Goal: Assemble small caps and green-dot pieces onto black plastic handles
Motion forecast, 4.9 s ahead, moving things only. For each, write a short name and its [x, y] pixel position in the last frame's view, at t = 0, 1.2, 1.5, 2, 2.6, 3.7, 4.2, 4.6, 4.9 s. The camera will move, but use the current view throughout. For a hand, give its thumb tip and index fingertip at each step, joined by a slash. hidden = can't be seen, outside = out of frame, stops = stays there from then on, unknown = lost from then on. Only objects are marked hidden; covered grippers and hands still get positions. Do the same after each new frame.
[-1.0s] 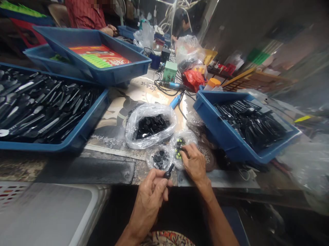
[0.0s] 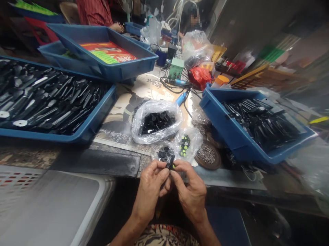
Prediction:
black hinged plastic handle assembly: [169, 167] [169, 171] [169, 169] [167, 169] [163, 164] [155, 159] [154, 159] [156, 159] [162, 160]
small green-dot cap: [174, 166] hidden hidden hidden hidden [158, 154] [158, 155] [159, 156] hidden
left hand: [169, 168]/[170, 171] [169, 174]/[169, 172] [167, 174]/[168, 172] [164, 173]/[165, 171] [159, 168]/[160, 167] [154, 157]/[151, 156] [154, 157]/[152, 157] [154, 159]/[153, 159] [159, 165]/[161, 162]
right hand: [176, 171]/[174, 171] [173, 175]/[175, 167] [173, 175]/[174, 167] [171, 173]/[170, 169] [167, 169]/[166, 168] [174, 153]/[167, 163] [176, 159]/[166, 166] [171, 162]/[162, 167] [166, 164]/[166, 158]

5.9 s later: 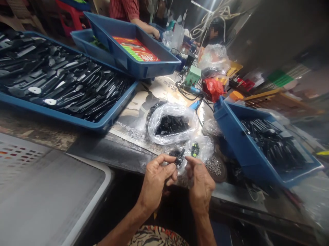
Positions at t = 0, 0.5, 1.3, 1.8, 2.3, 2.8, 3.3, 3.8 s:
black hinged plastic handle assembly: [178, 161] [177, 162] [182, 167] [175, 163] [180, 166] [182, 171] [182, 179] [181, 180]
small green-dot cap: hidden hidden hidden [178, 159] [180, 162] [181, 165] [181, 174] [183, 170]
left hand: [175, 163]/[175, 163] [174, 164]/[175, 163] [176, 171]/[183, 169] [179, 169]/[178, 160] [182, 170]/[181, 160] [184, 178]/[185, 169] [177, 184]/[183, 174] [182, 186]/[188, 184]
right hand: [197, 166]/[183, 165] [194, 165]/[181, 175] [185, 166]/[185, 174] [185, 170]/[180, 166] [178, 182]/[185, 164] [184, 188]/[187, 169] [193, 198]/[190, 178] [193, 196]/[191, 177]

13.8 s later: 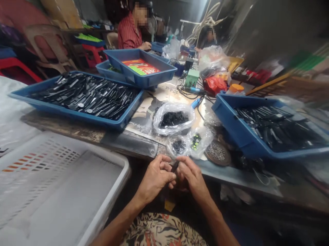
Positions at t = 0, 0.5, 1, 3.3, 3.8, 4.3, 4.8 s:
black plastic handle half: [173, 168] [168, 174] [168, 159] [172, 153] [176, 159] [178, 158] [167, 158]
black plastic handle half: hidden [176, 167] [172, 180] [296, 119] [232, 142] [191, 156] [176, 157]
left hand: [177, 176]/[172, 162] [165, 172]/[174, 169] [170, 158]/[172, 162] [175, 154]/[179, 156] [184, 161]/[184, 164] [188, 163]/[187, 166] [178, 160]/[176, 156]
right hand: [180, 163]/[176, 162] [177, 157]/[179, 165] [182, 169]/[170, 178] [315, 100]/[311, 103] [185, 153]/[186, 157] [188, 158]/[184, 147] [181, 143]/[177, 145]

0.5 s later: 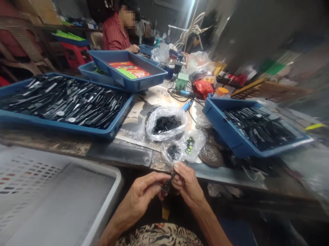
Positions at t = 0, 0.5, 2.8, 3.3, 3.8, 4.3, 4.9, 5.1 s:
black plastic handle half: [167, 185] [166, 168] [168, 161] [173, 166] [175, 165] [163, 166] [159, 160] [159, 158]
black plastic handle half: [173, 176] [170, 189] [280, 123] [226, 146] [188, 163] [172, 164] [167, 157] [168, 156]
left hand: [164, 183]/[172, 178] [168, 167]/[169, 170] [172, 162]/[176, 163] [182, 169]/[182, 171] [186, 170]/[184, 172] [175, 168]/[173, 162] [169, 158]/[170, 160] [169, 157]/[169, 159]
right hand: [174, 165]/[176, 172] [179, 176]/[168, 186] [294, 106]/[291, 108] [183, 161]/[183, 164] [185, 165]/[180, 153] [177, 149]/[173, 150] [176, 147]/[176, 151] [177, 145]/[177, 148]

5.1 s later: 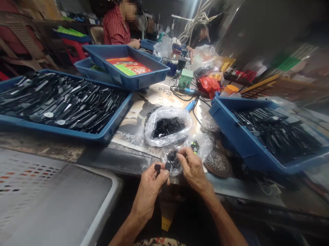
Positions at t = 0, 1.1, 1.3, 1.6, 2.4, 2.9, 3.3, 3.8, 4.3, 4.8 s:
black plastic handle half: [157, 169] [168, 180] [170, 181] [176, 184] [178, 189] [176, 185] [177, 187] [177, 184] [174, 201] [178, 203]
black plastic handle half: [168, 167] [179, 182] [181, 185] [183, 187] [181, 191] [180, 188] [180, 188] [179, 186] [176, 202] [180, 204]
small black cap: [176, 154] [180, 176] [181, 181] [182, 181] hidden hidden hidden hidden hidden hidden
left hand: [169, 169]/[169, 170] [180, 184]/[178, 189] [180, 186]/[179, 190] [182, 189]/[184, 193] [181, 190]/[190, 193] [179, 187]/[181, 189] [177, 190]/[184, 189] [177, 187]/[182, 193] [180, 185]/[181, 192] [183, 187]/[186, 190]
right hand: [179, 154]/[178, 157] [182, 177]/[182, 181] [183, 183]/[182, 184] [184, 183]/[183, 184] [183, 187]/[181, 188] [180, 186]/[178, 185] [182, 182]/[181, 184] [181, 180]/[182, 184] [184, 180]/[179, 181] [183, 179]/[183, 186]

